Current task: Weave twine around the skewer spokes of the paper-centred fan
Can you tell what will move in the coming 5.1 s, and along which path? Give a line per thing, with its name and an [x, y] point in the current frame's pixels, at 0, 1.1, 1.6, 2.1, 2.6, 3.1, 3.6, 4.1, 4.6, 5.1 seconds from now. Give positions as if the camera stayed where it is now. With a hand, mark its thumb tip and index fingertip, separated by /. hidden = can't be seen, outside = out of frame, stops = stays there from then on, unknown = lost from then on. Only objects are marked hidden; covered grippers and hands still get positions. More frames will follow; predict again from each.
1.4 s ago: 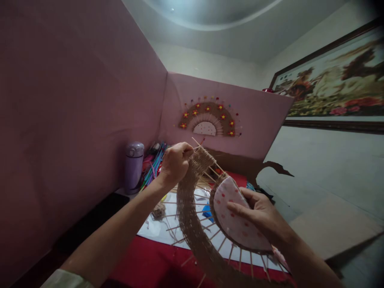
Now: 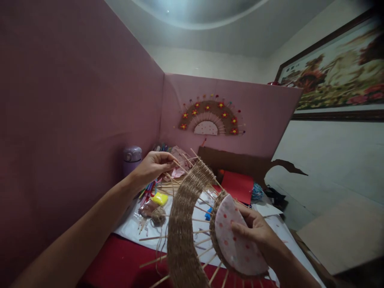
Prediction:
woven skewer fan with dotted paper centre: [211, 236] [210, 233] [210, 226] [208, 226] [208, 228] [208, 232] stops
jute twine strand: [175, 163] [170, 181] [175, 177] [172, 169] [169, 166] [168, 161] [173, 169] [181, 184] [168, 172] [166, 177]
left hand: [180, 164]/[179, 167] [172, 183]/[173, 182] [179, 179]/[177, 181] [172, 167]/[174, 171] [169, 167]/[170, 167] [168, 162]/[169, 163] [171, 171]/[174, 170] [180, 187]/[183, 189] [167, 176]/[170, 175] [167, 179]/[167, 178]
right hand: [233, 226]/[225, 217] [229, 219]/[222, 211] [227, 210]/[221, 207] [225, 211]/[221, 209] [225, 212]/[221, 211] [225, 217]/[221, 214] [227, 217]/[222, 215] [227, 218]/[222, 216] [229, 219]/[222, 215] [229, 220]/[223, 216]

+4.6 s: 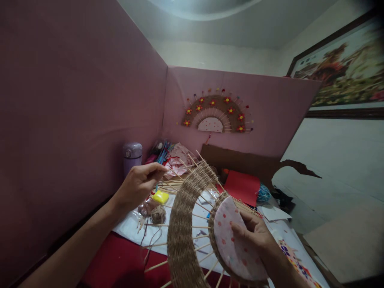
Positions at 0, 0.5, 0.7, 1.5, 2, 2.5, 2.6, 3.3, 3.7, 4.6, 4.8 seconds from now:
jute twine strand: [167, 171] [164, 176] [164, 178] [171, 192] [166, 181] [163, 176] [163, 176] [175, 194] [171, 193] [161, 204] [160, 208]
left hand: [166, 175]/[169, 174] [165, 178]/[166, 176] [166, 178]/[166, 177] [171, 196]/[177, 193] [165, 184]/[171, 182] [161, 179]/[163, 179] [161, 181]/[163, 181] [169, 201]/[178, 196] [166, 201]/[174, 194] [166, 206]/[172, 203] [166, 211]/[172, 207]

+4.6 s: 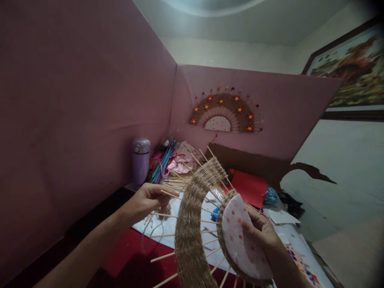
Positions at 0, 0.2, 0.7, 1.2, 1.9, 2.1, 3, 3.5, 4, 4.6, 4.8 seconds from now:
woven skewer fan with dotted paper centre: [217, 232] [217, 233] [220, 229] [222, 219] [231, 215] [230, 214] [228, 214] stops
jute twine strand: [168, 198] [167, 201] [168, 192] [190, 188] [199, 162] [198, 163] [193, 180] [190, 179] [193, 181] stops
left hand: [173, 199]/[178, 198] [173, 204]/[178, 201] [168, 195]/[172, 194] [190, 192]/[193, 193] [198, 165]/[201, 167] [195, 165]/[198, 166] [193, 184]/[200, 179] [192, 180]/[196, 178] [196, 184]/[195, 182] [199, 182]/[199, 179] [199, 181]/[198, 178]
right hand: [241, 221]/[234, 217] [241, 220]/[234, 218] [242, 216]/[236, 210] [243, 198]/[239, 195] [252, 197]/[249, 194] [252, 197]/[248, 193] [249, 197]/[246, 191] stops

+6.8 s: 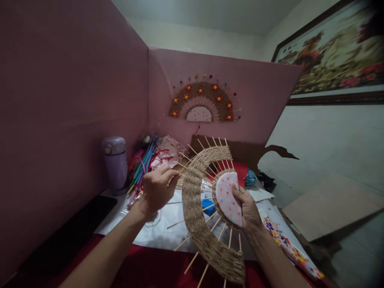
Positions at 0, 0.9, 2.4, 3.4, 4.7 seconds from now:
woven skewer fan with dotted paper centre: [213, 206] [214, 204] [217, 202] [220, 199] [225, 194]
jute twine strand: [179, 175] [179, 176] [183, 181] [188, 188] [187, 188]
left hand: [179, 176]/[179, 178] [178, 177]/[181, 177] [185, 180]/[185, 181] [190, 187]/[187, 189] [186, 176]/[186, 200]
right hand: [230, 186]/[228, 182] [231, 186]/[230, 185] [234, 187]/[233, 183] [235, 186]/[235, 184] [240, 188]/[238, 184]

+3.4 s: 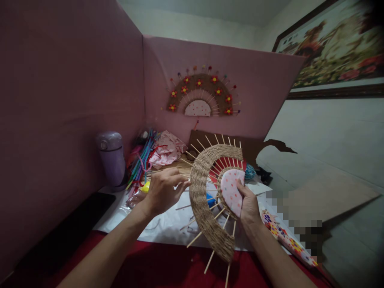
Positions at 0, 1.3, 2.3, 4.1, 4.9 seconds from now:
woven skewer fan with dotted paper centre: [219, 194] [224, 189] [225, 188] hidden [231, 185]
jute twine strand: [188, 183] [186, 184] [193, 188] [200, 193] [194, 191]
left hand: [189, 182]/[186, 184] [185, 171]/[186, 196] [192, 188]/[191, 191] [200, 196]/[199, 194] [192, 193]/[201, 193]

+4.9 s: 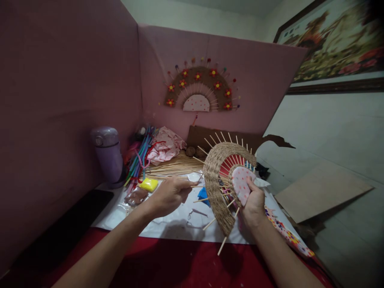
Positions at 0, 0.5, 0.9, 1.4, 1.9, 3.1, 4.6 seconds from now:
woven skewer fan with dotted paper centre: [230, 180] [232, 177] [235, 173] [234, 174] [233, 174] stops
jute twine strand: [193, 187] [195, 191] [193, 188] [191, 186] [194, 191] [196, 191] [199, 193]
left hand: [191, 189]/[200, 188] [192, 194]/[194, 199] [188, 190]/[187, 198] [191, 192]/[188, 187] [192, 191]/[193, 195] [194, 190]/[195, 194] [199, 194]/[197, 198]
right hand: [244, 178]/[239, 174] [250, 176]/[246, 174] [250, 174]/[249, 176] [246, 174]/[248, 177] stops

